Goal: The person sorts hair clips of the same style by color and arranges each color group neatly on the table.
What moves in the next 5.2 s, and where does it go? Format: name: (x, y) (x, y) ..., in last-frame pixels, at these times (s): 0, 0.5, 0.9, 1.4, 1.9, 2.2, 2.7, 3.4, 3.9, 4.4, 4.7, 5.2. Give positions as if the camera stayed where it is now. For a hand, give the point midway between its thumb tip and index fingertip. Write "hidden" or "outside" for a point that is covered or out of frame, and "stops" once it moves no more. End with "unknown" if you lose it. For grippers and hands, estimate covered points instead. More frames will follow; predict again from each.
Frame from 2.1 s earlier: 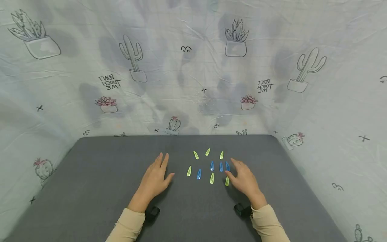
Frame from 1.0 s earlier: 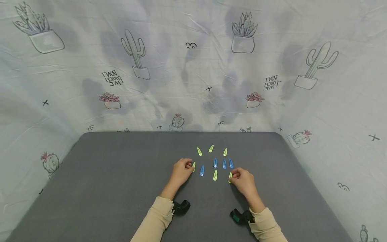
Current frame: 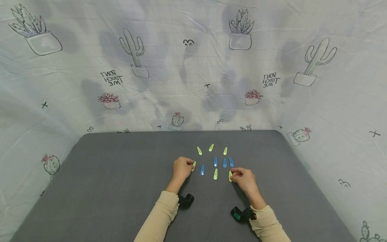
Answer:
green snap hair clip: (193, 166) (191, 166) (177, 161) (167, 158) stops
green snap hair clip: (230, 176) (230, 176) (230, 176) (230, 176) (230, 176) (230, 175) (227, 172) (201, 163) (183, 158) (174, 157) (172, 158) (171, 157)
left hand: (192, 165) (189, 165) (174, 160) (165, 157) stops
right hand: (229, 176) (230, 175) (230, 175) (230, 176) (230, 175) (230, 174) (226, 170) (199, 161) (182, 157) (172, 156) stops

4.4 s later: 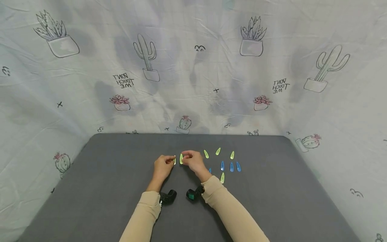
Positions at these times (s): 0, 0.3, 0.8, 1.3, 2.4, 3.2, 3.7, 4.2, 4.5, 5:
right hand: (179, 158) (178, 159) (177, 159) (176, 158) (183, 158) (215, 168) (225, 175) (222, 177) stops

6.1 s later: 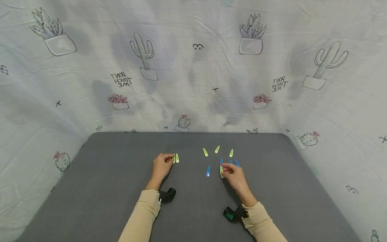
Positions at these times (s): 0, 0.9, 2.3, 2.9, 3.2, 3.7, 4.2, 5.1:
green snap hair clip: (222, 172) (212, 167) (186, 156) (182, 157) stops
right hand: (220, 171) (210, 165) (183, 155) (179, 155) (179, 155) (179, 156) (179, 156) (185, 153)

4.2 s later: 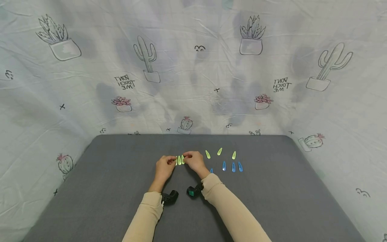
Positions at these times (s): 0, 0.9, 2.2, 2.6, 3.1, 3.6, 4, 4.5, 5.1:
right hand: (181, 159) (187, 156) (230, 150) (235, 152) stops

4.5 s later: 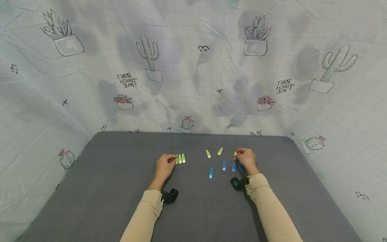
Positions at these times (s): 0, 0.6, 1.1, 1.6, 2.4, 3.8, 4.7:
green snap hair clip: (235, 155) (236, 154) (237, 154) (231, 154) (217, 155) (188, 157) (188, 154)
right hand: (235, 155) (236, 153) (236, 153) (230, 152) (215, 154) (186, 156) (187, 153)

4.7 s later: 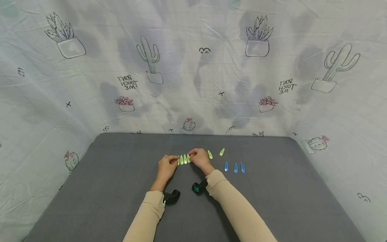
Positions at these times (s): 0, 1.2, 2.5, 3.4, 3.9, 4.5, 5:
right hand: (187, 158) (193, 154) (222, 151) (221, 153) (223, 153) (223, 152) (219, 151)

